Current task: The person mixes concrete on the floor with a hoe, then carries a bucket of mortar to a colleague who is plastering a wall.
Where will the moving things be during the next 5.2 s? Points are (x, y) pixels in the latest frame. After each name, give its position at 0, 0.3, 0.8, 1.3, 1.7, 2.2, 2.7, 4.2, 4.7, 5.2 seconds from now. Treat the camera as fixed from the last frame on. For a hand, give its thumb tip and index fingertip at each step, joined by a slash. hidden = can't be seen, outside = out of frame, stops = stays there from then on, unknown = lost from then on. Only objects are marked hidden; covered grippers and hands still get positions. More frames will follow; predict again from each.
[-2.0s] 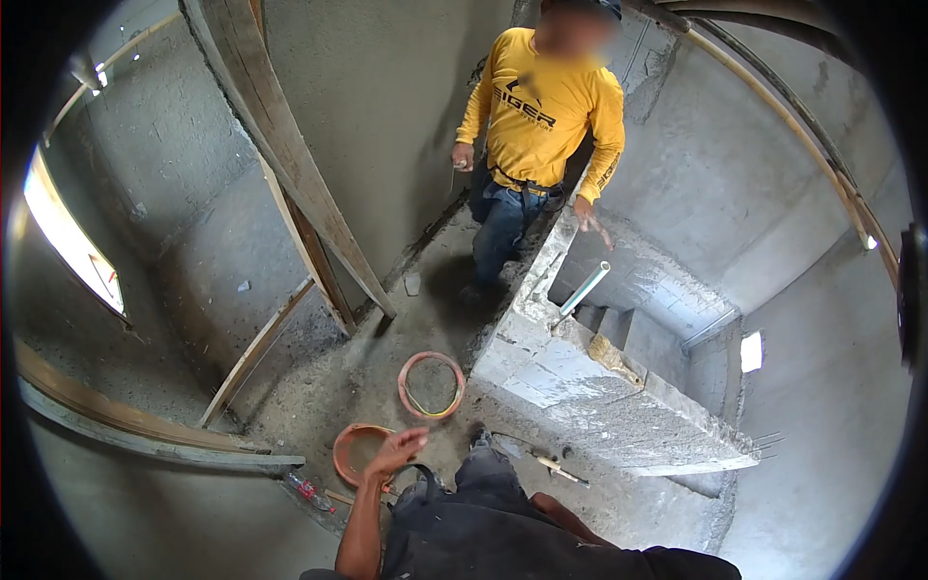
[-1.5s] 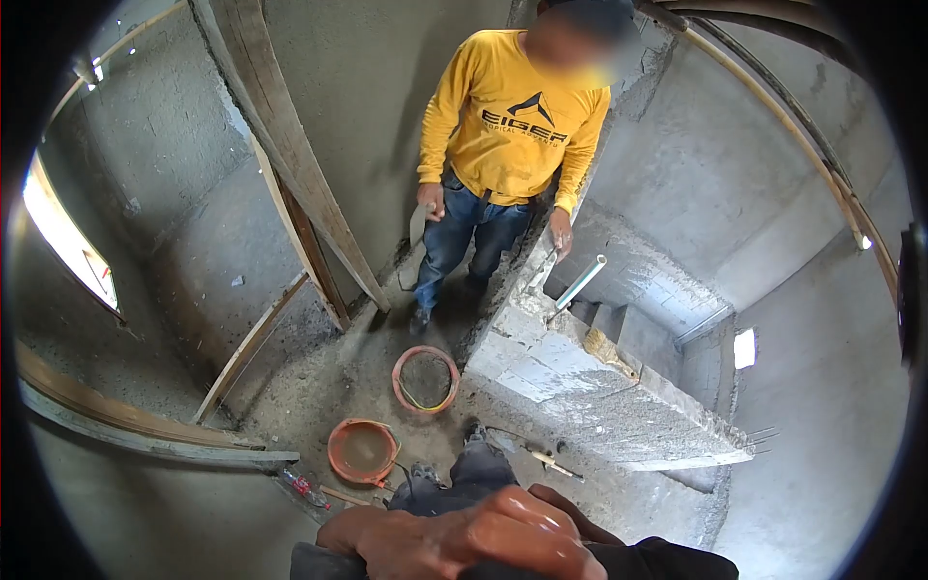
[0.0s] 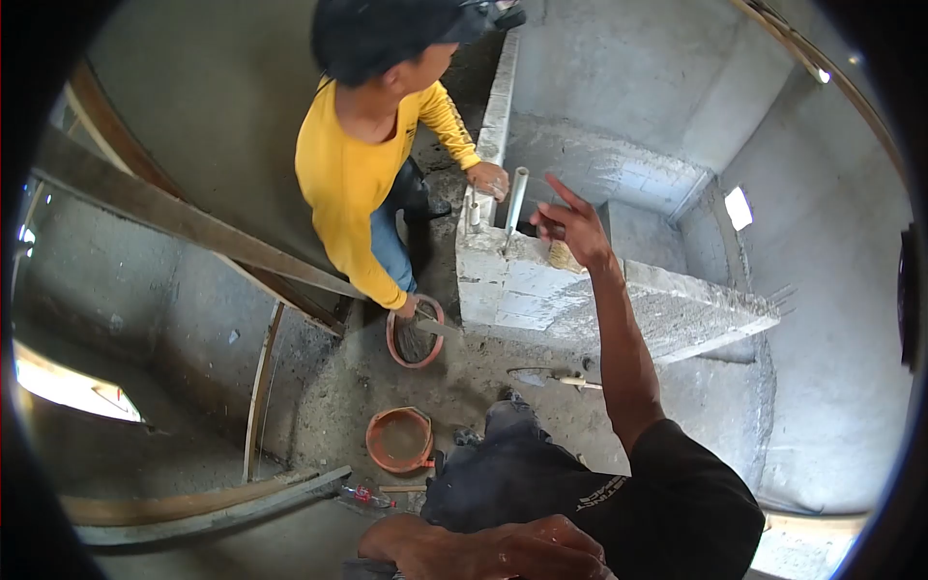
left hand: outside outside outside/(481, 527) (471, 450)/(466, 425) (421, 508)/(414, 473) (432, 517)/(433, 488) (446, 530)/(431, 488) (437, 482)/(431, 479) (414, 461)/(420, 446) (449, 484)/(411, 458)
right hand: (548, 207)/(550, 181) (533, 353)/(526, 347) (562, 450)/(563, 452) (541, 280)/(538, 274) (502, 226)/(511, 232) (513, 228)/(513, 229) (512, 232)/(512, 232) (510, 239)/(514, 233) (495, 238)/(508, 230) (374, 203)/(374, 207)

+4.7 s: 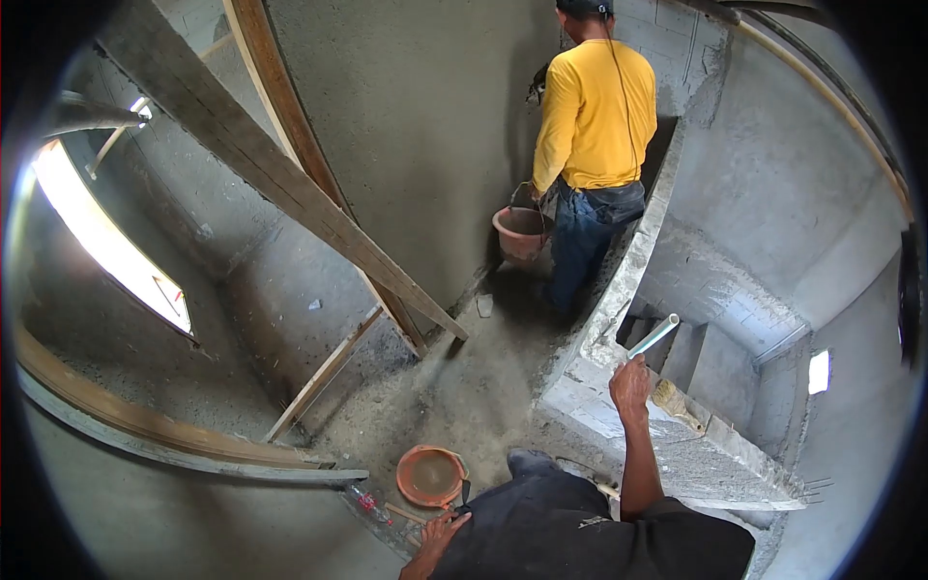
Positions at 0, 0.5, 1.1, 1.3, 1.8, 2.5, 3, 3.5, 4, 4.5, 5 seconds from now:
orange plastic bucket with yellow wire handle: (522, 232) (522, 232) (498, 289) (529, 329) outside hidden hidden hidden hidden hidden hidden
left hand: (453, 519)/(468, 513) (470, 548)/(449, 514) outside (424, 556)/(421, 549) (479, 506)/(477, 502) (677, 533)/(676, 531) (757, 556)/(756, 554) outside unknown
right hand: (622, 365)/(636, 362) (532, 289)/(529, 289) (501, 270)/(501, 274) (502, 305)/(502, 313) (699, 529)/(698, 520) unknown

